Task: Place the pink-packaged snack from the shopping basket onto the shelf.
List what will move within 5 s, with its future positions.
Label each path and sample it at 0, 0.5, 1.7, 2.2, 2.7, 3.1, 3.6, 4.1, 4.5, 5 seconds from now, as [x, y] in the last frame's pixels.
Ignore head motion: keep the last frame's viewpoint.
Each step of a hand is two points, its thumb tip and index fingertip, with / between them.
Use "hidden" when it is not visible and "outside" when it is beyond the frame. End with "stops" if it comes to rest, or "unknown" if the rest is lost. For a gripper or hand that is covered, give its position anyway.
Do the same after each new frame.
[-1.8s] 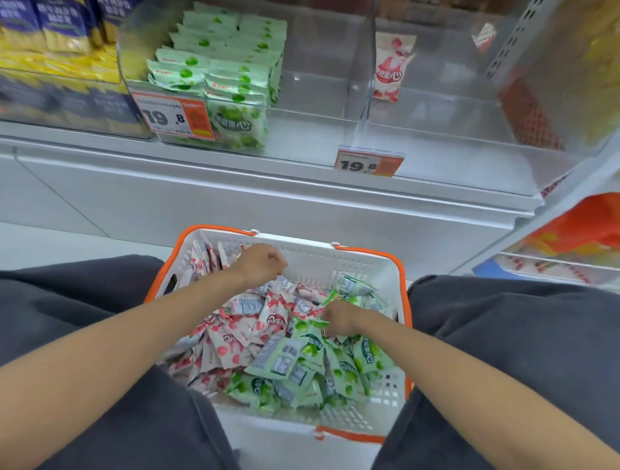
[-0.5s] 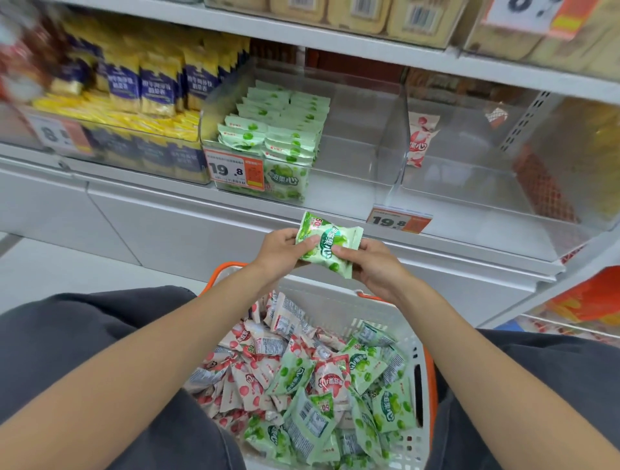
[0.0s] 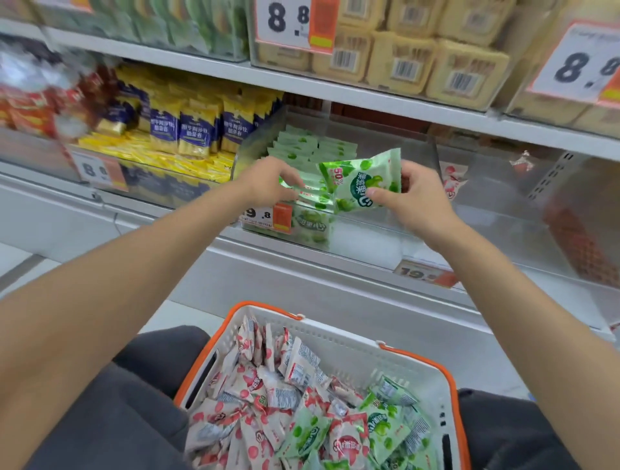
green snack packet: [361, 181] [321, 188] [322, 199] [323, 203] [323, 207] [324, 205] [326, 205] [325, 209] [320, 206] [313, 205]
left hand: [300, 194]/[303, 188] [299, 184]/[301, 182] [322, 196]/[326, 190] [324, 202]/[326, 197] [330, 207]/[325, 199] [333, 209]/[331, 205] [331, 212]/[304, 198] [341, 209]/[314, 222] [315, 198]/[315, 198] [303, 180]/[302, 177]
right hand: [367, 192]/[367, 175] [332, 195]/[338, 197] [335, 196]/[332, 192] [333, 195]/[328, 196] [331, 197]/[331, 199] [337, 205]/[340, 203] [341, 202]/[345, 200] [337, 205]/[344, 203] [325, 203]/[341, 197] [329, 190]/[345, 195]

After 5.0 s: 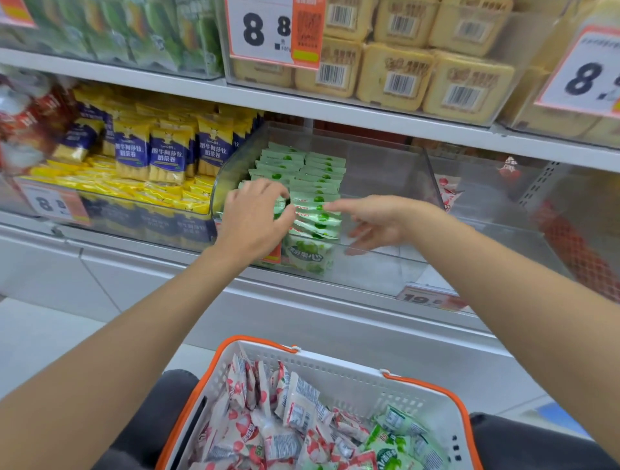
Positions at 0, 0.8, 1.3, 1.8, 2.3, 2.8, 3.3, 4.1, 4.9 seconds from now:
green snack packet: outside outside outside outside outside outside outside outside [347, 313]
left hand: [291, 205]/[290, 200] [282, 208]/[285, 194] [287, 180]/[296, 165] [281, 172]/[292, 169] [269, 198]/[273, 212] [268, 203]/[273, 217] [281, 217]/[282, 222] [313, 390]/[311, 399] [342, 279]/[326, 311]
right hand: [321, 213]/[337, 216] [318, 181]/[299, 208] [341, 160]/[306, 179] [336, 161]/[338, 166] [281, 229]/[293, 236] [281, 228]/[283, 235] [306, 219]/[302, 220] [345, 462]/[330, 439] [354, 319]/[349, 302]

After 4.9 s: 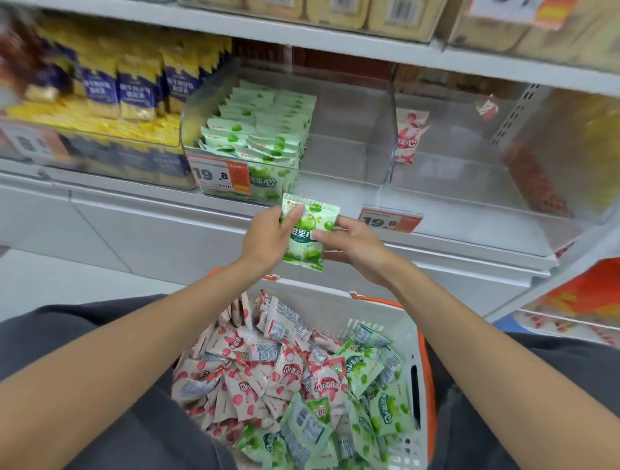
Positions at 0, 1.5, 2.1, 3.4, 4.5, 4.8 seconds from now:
green snack packet: [307, 232] [329, 123] [334, 109] stops
green snack packet: [359, 365] hidden [359, 369] [325, 253] [333, 129] [332, 129]
left hand: [302, 203]/[289, 231] [292, 117]/[292, 118] [287, 306]/[288, 315] [326, 280]/[322, 269] [288, 122]/[282, 112] [287, 122]/[282, 113]
right hand: [313, 237]/[311, 225] [330, 134]/[332, 120] [368, 350]/[356, 350] [340, 259]/[340, 251] [335, 137]/[346, 133] [331, 138]/[345, 132]

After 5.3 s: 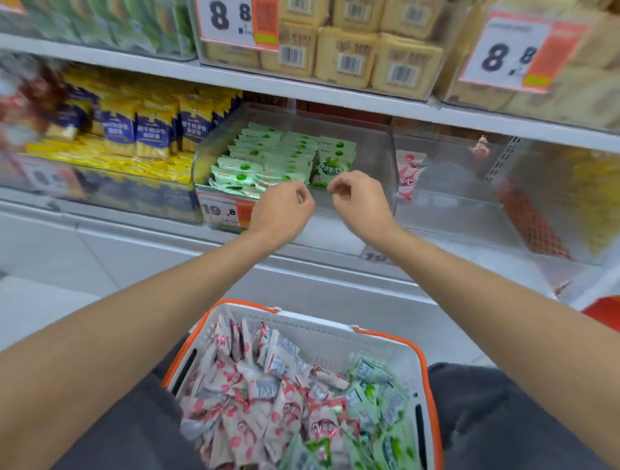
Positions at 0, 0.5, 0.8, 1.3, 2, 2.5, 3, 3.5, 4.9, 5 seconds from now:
pink snack packet: [325, 423] [325, 423] [326, 426] [339, 330] [381, 250] [413, 187] [407, 182] [401, 182] [409, 173] [409, 173]
left hand: [307, 197]/[310, 205] [304, 345]/[306, 347] [304, 351]/[308, 350] [329, 318]/[314, 326] [343, 241]/[354, 260] [390, 163]/[384, 186] [389, 163]/[379, 192] [389, 163]/[382, 191] [280, 345]/[281, 355] [278, 345]/[281, 353]
right hand: [340, 197]/[328, 190] [353, 403]/[348, 384] [337, 418]/[337, 414] [344, 304]/[350, 305] [393, 265]/[397, 247] [421, 193]/[425, 187] [403, 184]/[419, 180] [398, 192]/[401, 182] [325, 396]/[318, 377] [312, 391]/[301, 364]

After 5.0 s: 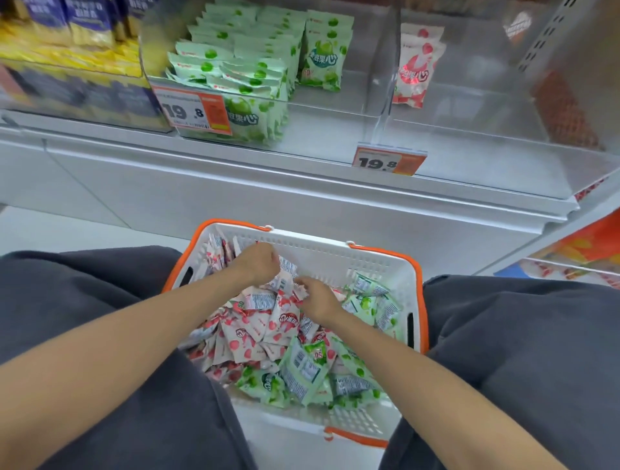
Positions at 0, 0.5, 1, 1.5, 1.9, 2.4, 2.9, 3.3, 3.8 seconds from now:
pink snack packet: [286, 316] [303, 257] [369, 147] [445, 67] [419, 74] [416, 73] [429, 58] stops
left hand: [271, 262]/[274, 269] [281, 223]/[274, 235] [353, 115]/[336, 148] [410, 38]/[386, 68] [403, 44]/[381, 79] [402, 44]/[381, 80] [388, 59]/[377, 68] [278, 248]/[285, 243] [270, 274]/[276, 272]
right hand: [308, 304]/[298, 280] [318, 257]/[321, 252] [363, 169]/[360, 159] [434, 92]/[441, 89] [401, 91]/[408, 94] [390, 88]/[410, 78] [440, 80]/[448, 58] [342, 246]/[337, 243] [350, 271]/[355, 265]

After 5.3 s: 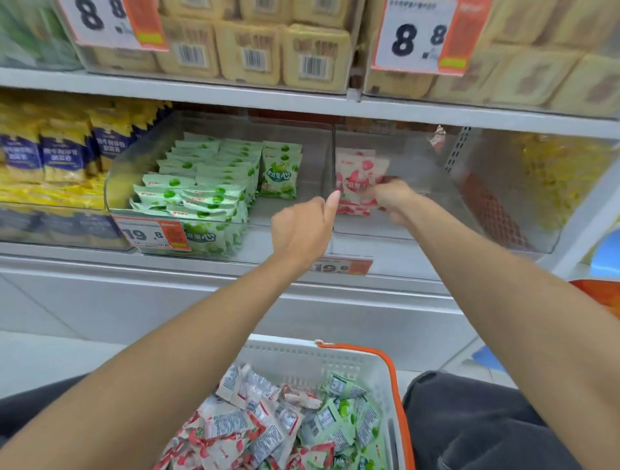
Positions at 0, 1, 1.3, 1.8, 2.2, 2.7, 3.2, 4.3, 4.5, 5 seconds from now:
pink snack packet: hidden hidden hidden [224, 375] [288, 349] [308, 299] [350, 239] [356, 210] stops
left hand: [334, 193]/[317, 222] [329, 198]/[317, 219] [292, 292]/[288, 302] [200, 375]/[210, 371] [288, 336]/[283, 340] [298, 284]/[303, 289] [334, 200]/[317, 243] [321, 184]/[310, 214] [316, 188]/[312, 219] [260, 356]/[255, 373]
right hand: [353, 195]/[361, 187] [377, 200]/[377, 192] [328, 306]/[316, 305] [310, 368]/[312, 368] [298, 368]/[300, 346] [313, 318]/[311, 305] [345, 235]/[340, 242] [351, 207]/[358, 204] [371, 199]/[386, 206] [328, 369]/[319, 371]

